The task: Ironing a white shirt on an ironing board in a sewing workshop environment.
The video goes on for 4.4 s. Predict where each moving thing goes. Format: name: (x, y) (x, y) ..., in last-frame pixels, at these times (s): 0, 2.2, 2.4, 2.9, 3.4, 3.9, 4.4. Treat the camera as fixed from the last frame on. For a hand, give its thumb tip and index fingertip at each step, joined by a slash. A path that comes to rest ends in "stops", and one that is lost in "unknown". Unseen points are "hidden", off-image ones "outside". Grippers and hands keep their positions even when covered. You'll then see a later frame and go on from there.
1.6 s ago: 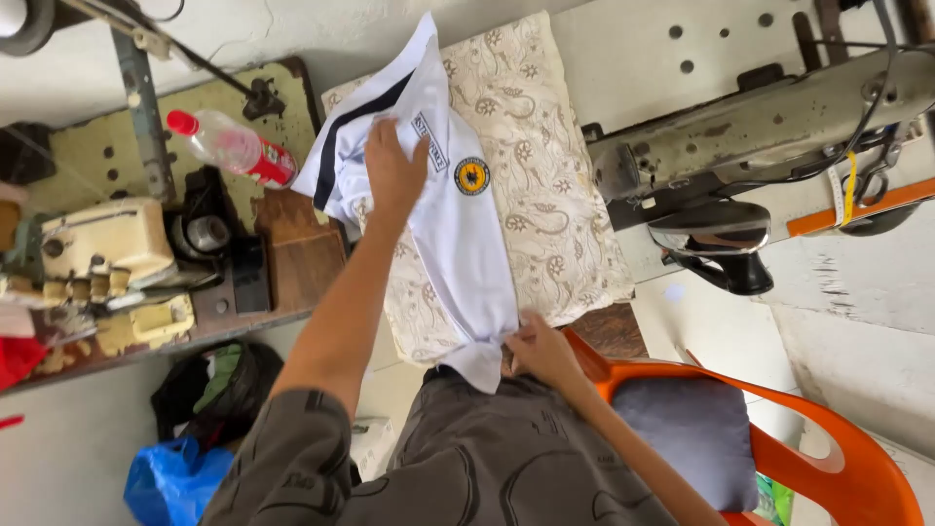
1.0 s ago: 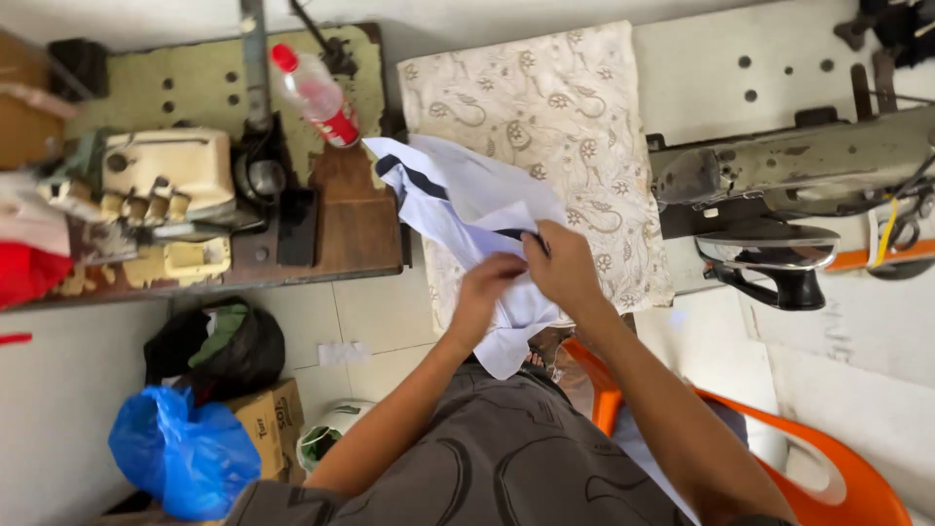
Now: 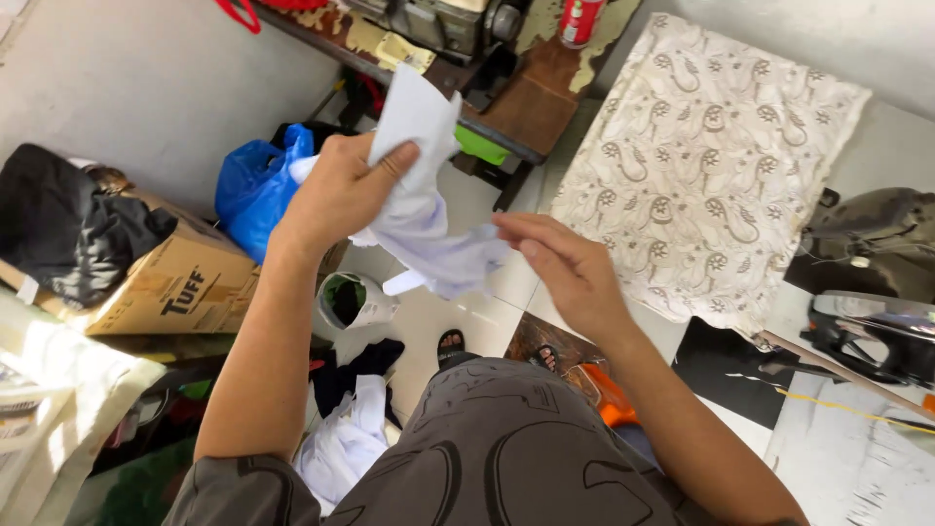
white long-sleeved uniform shirt: (416, 205) (744, 140) (858, 96) (764, 135) (733, 117) (724, 119) (737, 108)
left hand: (411, 153)/(403, 177) outside outside (615, 94)/(607, 110) outside (698, 170)/(708, 166) (774, 133)/(783, 128)
right hand: (519, 245)/(497, 222) outside outside (697, 415)/(704, 427) (666, 379)/(664, 384) (632, 338)/(622, 343) (684, 366)/(666, 365)

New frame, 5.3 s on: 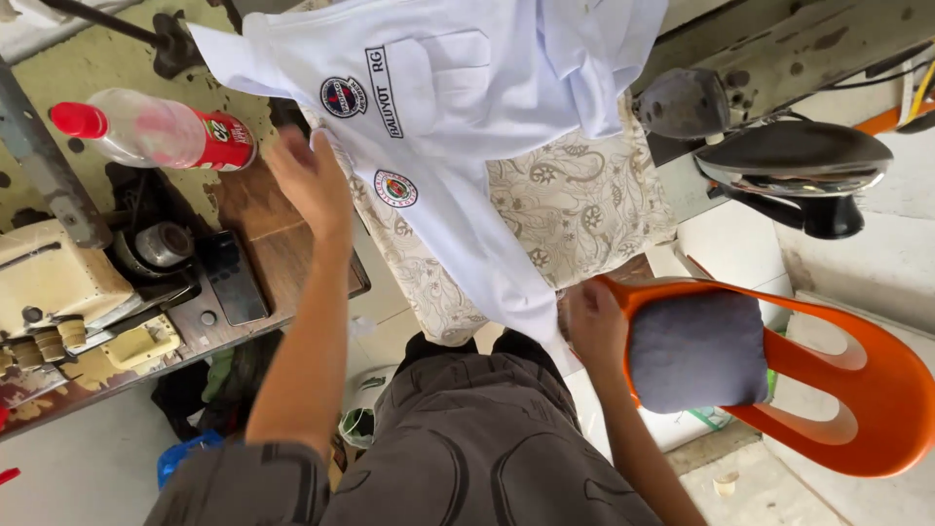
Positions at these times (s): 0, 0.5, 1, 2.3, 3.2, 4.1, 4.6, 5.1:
white long-sleeved uniform shirt: (453, 110) (462, 96) (453, 83) (485, 230) (474, 225) (469, 218) (450, 120) (434, 91)
left hand: (327, 136)/(312, 139) (406, 127)/(383, 132) (385, 106)/(355, 112) (528, 351)/(497, 311) (524, 362)/(527, 355) (511, 355)/(507, 347) (372, 140)/(382, 170) (358, 99)/(356, 118)
right hand: (572, 296)/(576, 291) (570, 30)/(581, 34) (504, 96)/(510, 106) (558, 334)/(572, 283) (545, 330)/(538, 320) (539, 326)/(536, 331) (507, 162)/(517, 157) (459, 105)/(479, 122)

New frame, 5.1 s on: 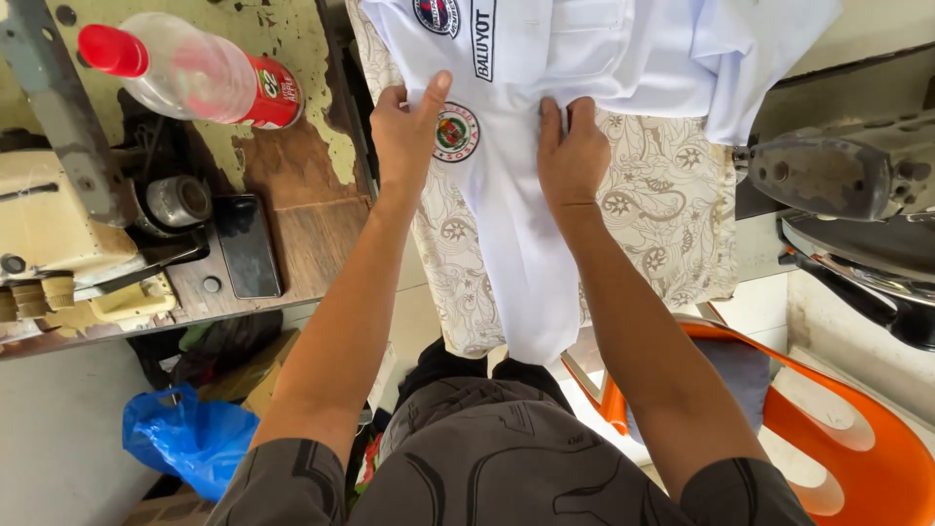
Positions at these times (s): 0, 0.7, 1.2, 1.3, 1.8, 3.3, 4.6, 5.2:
white long-sleeved uniform shirt: (533, 80) (539, 75) (549, 90) (544, 96) (545, 130) (543, 113) (548, 124) (548, 124)
chrome iron with black handle: (869, 270) (869, 270) (869, 270) (869, 270) (869, 270) (869, 270) (869, 270) (902, 272)
left hand: (446, 73)/(428, 90) (487, 132)/(487, 122) (473, 206)/(466, 183) (492, 251)/(481, 240) (512, 289)/(495, 292) (473, 168)/(458, 131) (493, 188)/(474, 133) (564, 393)/(551, 378)
right hand: (550, 99)/(566, 123) (559, 105)/(570, 117) (566, 282)/(594, 271) (560, 317)/(588, 308) (592, 340)/(604, 330) (568, 127)/(588, 148) (581, 299)/(613, 254) (885, 327)/outside

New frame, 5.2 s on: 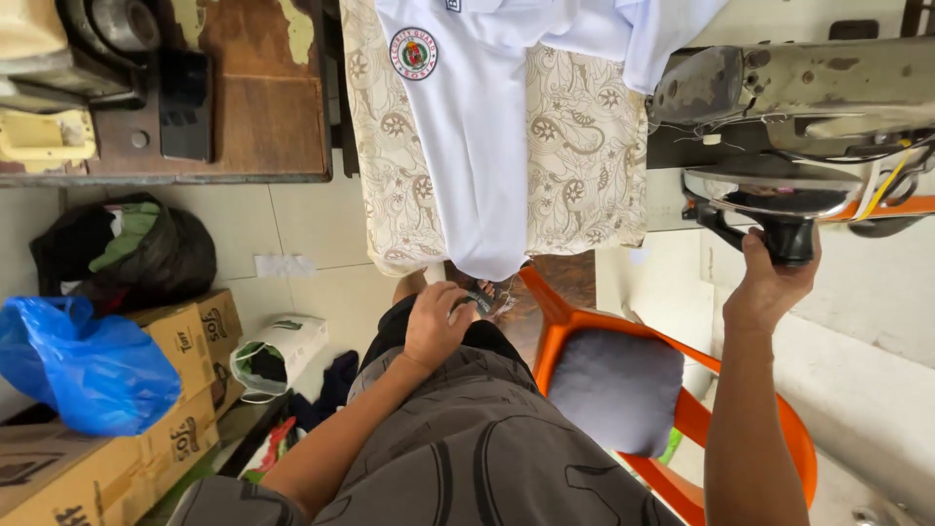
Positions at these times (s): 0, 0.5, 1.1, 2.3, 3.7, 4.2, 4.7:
white long-sleeved uniform shirt: (489, 51) (490, 48) (503, 56) (529, 21) (527, 34) (526, 47) (525, 40)
chrome iron with black handle: (771, 205) (524, 250) (489, 197) (429, 90) (466, 219) (460, 203) (453, 186)
left hand: (472, 298)/(463, 283) (479, 265)/(469, 278) (477, 262)/(460, 280) outside outside outside outside
right hand: (752, 238)/(791, 221) (508, 267)/(531, 225) (457, 180)/(492, 159) (400, 64)/(422, 42) (443, 229)/(465, 197) (433, 204)/(461, 177) (429, 182)/(458, 152)

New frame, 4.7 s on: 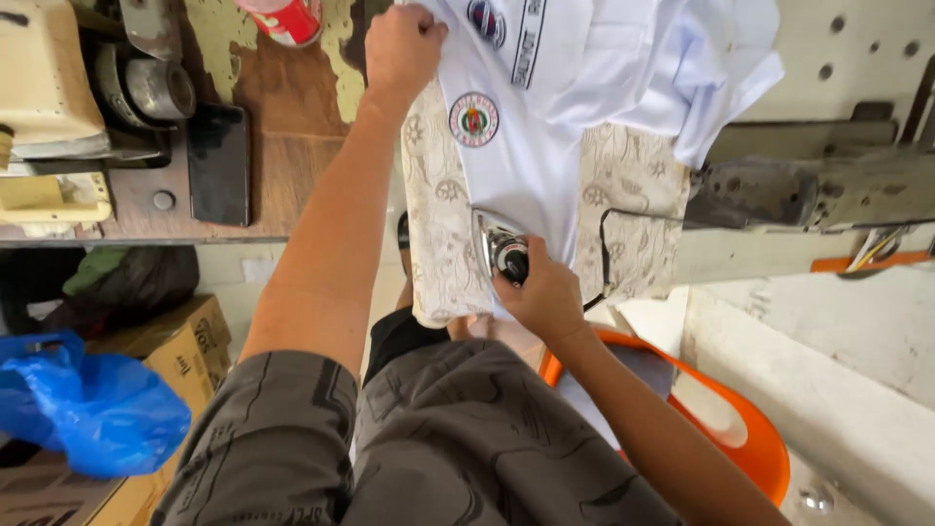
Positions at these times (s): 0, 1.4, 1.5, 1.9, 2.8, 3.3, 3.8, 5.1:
white long-sleeved uniform shirt: (570, 88) (567, 59) (574, 45) (570, 40) (560, 92) (563, 103) (562, 99) (516, 259)
chrome iron with black handle: (508, 256) (552, 285) (553, 278) (569, 209) (542, 291) (482, 193) (479, 205) (507, 169)
left hand: (439, 20)/(417, 41) (578, 108)/(598, 98) (585, 102)/(591, 97) (583, 97)/(596, 97) (464, 84)/(452, 91) (455, 76)/(446, 84) (454, 79)/(450, 85) (493, 282)/(473, 278)
right hand: (496, 265)/(521, 231) (547, 293)/(580, 281) (553, 279)/(584, 270) (574, 208)/(604, 208) (535, 304)/(561, 279) (480, 213)/(501, 184) (478, 220)/(500, 188) (494, 165)/(521, 145)

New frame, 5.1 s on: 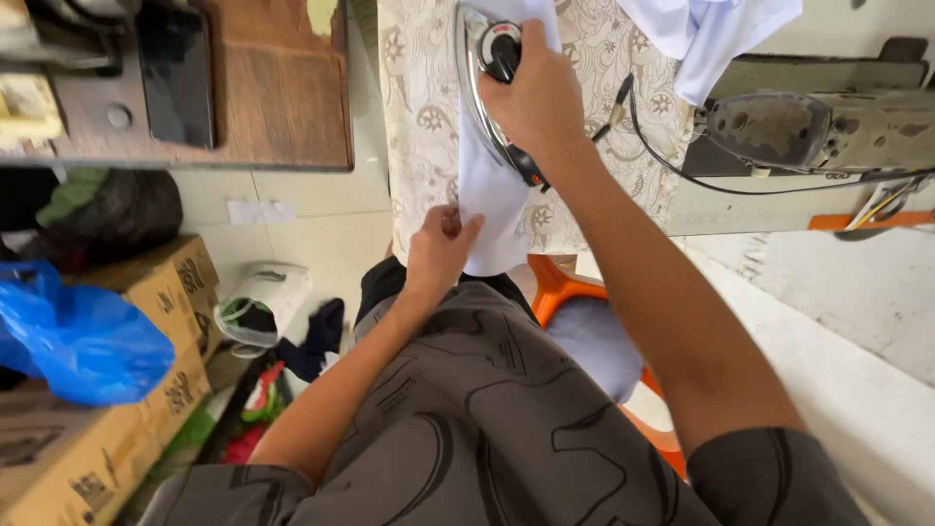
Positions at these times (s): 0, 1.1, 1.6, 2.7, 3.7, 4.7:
white long-sleeved uniform shirt: (504, 190) (577, 29) outside outside outside outside
chrome iron with black handle: (500, 88) (486, 168) (494, 160) (526, 123) (700, 190) (700, 190)
left hand: (479, 212)/(458, 210) (472, 271)/(478, 285) (477, 245)/(479, 253) (468, 255)/(456, 255) (514, 203)/(499, 205) (553, 150)/(569, 108)
right hand: (483, 77)/(514, 54) (481, 195)/(465, 155) (512, 191)/(478, 164) (512, 147)/(535, 114) (561, 243)/(580, 225) (516, 223)/(521, 234)

